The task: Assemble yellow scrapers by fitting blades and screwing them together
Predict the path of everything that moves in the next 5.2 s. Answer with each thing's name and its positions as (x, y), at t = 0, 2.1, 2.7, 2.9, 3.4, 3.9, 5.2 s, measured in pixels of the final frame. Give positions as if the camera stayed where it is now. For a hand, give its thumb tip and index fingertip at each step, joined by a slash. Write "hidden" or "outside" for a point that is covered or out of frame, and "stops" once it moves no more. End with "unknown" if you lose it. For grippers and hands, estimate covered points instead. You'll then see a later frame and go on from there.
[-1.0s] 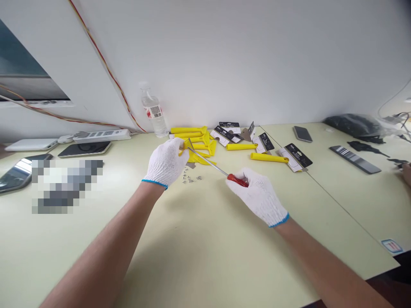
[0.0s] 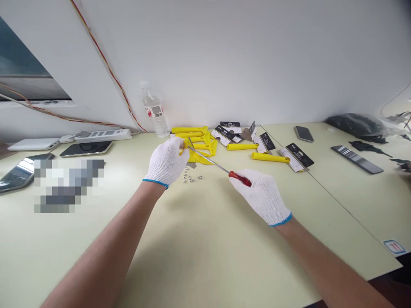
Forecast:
right hand: (232, 179)/(233, 181) (369, 140)/(372, 152) (364, 143)/(370, 155) (366, 152)/(371, 156) (239, 178)/(237, 189) (226, 185)/(231, 184) (230, 177)/(232, 194)

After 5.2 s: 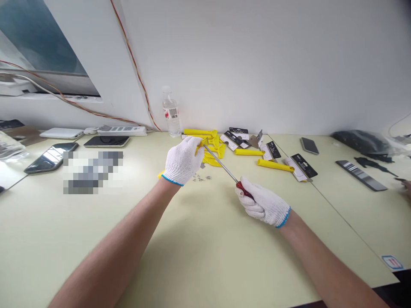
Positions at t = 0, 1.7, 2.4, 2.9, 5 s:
red-handled screwdriver: (236, 182) hidden (278, 177) (278, 177) (221, 201)
yellow scraper with blade: (200, 147) (185, 149) (208, 149) (210, 158) (276, 167)
black and white cardboard sleeve: (232, 140) (233, 139) (218, 176) (218, 179) (300, 168)
yellow scraper handle: (213, 149) (213, 149) hidden hidden (202, 147)
left hand: (200, 148)/(201, 145) (185, 127)/(185, 125) (203, 136)/(197, 133) (205, 143)/(200, 139) (192, 146)/(192, 144)
right hand: (239, 179)/(239, 195) (396, 164)/(404, 160) (241, 176)/(236, 171) (245, 171)/(242, 170) (230, 185)/(227, 185)

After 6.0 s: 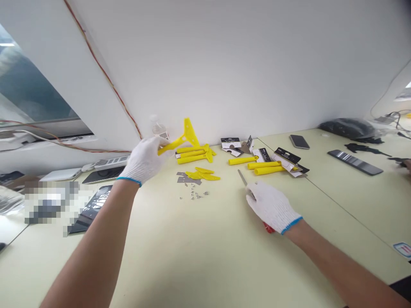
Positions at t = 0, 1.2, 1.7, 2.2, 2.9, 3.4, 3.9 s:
red-handled screwdriver: (248, 188) (277, 211) stops
yellow scraper handle: hidden (152, 153) (176, 167) (202, 182) (186, 170) (207, 184) (212, 184)
yellow plastic clamp plate: (211, 178) (202, 174) (209, 158) (225, 185) (229, 180) (222, 184) (222, 186)
right hand: (247, 191)/(249, 198) (198, 147)/(188, 158) (211, 160)/(209, 163) (228, 179)/(226, 180) (230, 178)/(228, 175) (226, 179)/(225, 176) (225, 179)/(226, 176)

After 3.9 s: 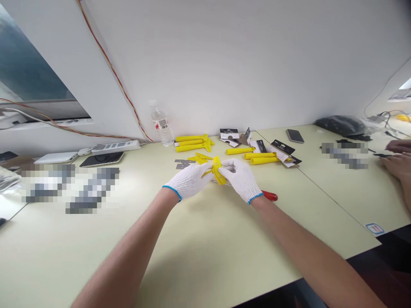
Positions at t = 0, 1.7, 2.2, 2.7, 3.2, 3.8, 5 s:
yellow scraper handle: (209, 170) (210, 172) (210, 173) (207, 173) (180, 164) (176, 162) (202, 165)
yellow plastic clamp plate: (219, 171) hidden (219, 175) (216, 175) (190, 159) (186, 159) (209, 170)
left hand: (213, 174)/(213, 175) (213, 174)/(211, 180) (214, 176)/(209, 183) (211, 176)/(203, 184) (187, 164)/(186, 172) (184, 164)/(183, 171) (207, 167)/(205, 155)

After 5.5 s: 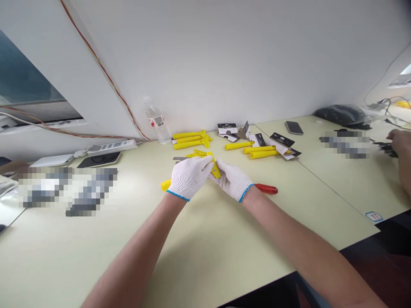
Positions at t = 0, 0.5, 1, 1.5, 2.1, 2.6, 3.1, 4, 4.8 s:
yellow scraper handle: (208, 164) (208, 166) (188, 166) (186, 170) (146, 166) (147, 159) (148, 153) (195, 169) (194, 171)
yellow plastic clamp plate: (215, 167) (212, 164) (199, 155) (200, 160) (206, 190) (210, 191) stops
metal scraper blade: hidden hidden hidden hidden (184, 164) (184, 164) (183, 164) (205, 167) (204, 169)
left hand: (211, 164)/(208, 167) (209, 170)/(212, 166) (202, 165)/(197, 170) (199, 173)/(193, 179) (165, 150)/(163, 158) unknown

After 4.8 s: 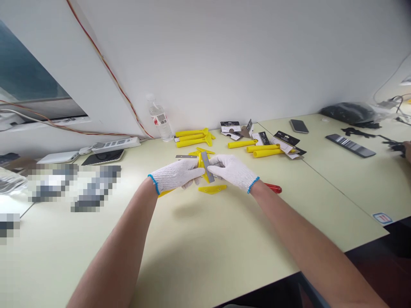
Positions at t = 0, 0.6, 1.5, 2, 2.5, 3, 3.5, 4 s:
yellow scraper handle: (197, 169) (200, 169) (208, 164) (208, 164) (210, 166) (208, 167) stops
metal scraper blade: (207, 167) (210, 170) (221, 164) stops
left hand: (207, 174)/(197, 181) (205, 174)/(199, 179) (210, 167)/(218, 160) (208, 165)/(215, 159) (209, 167)/(218, 158) (213, 171)/(208, 174) stops
right hand: (203, 166)/(201, 171) (208, 171)/(213, 179) (222, 159)/(226, 167) unknown

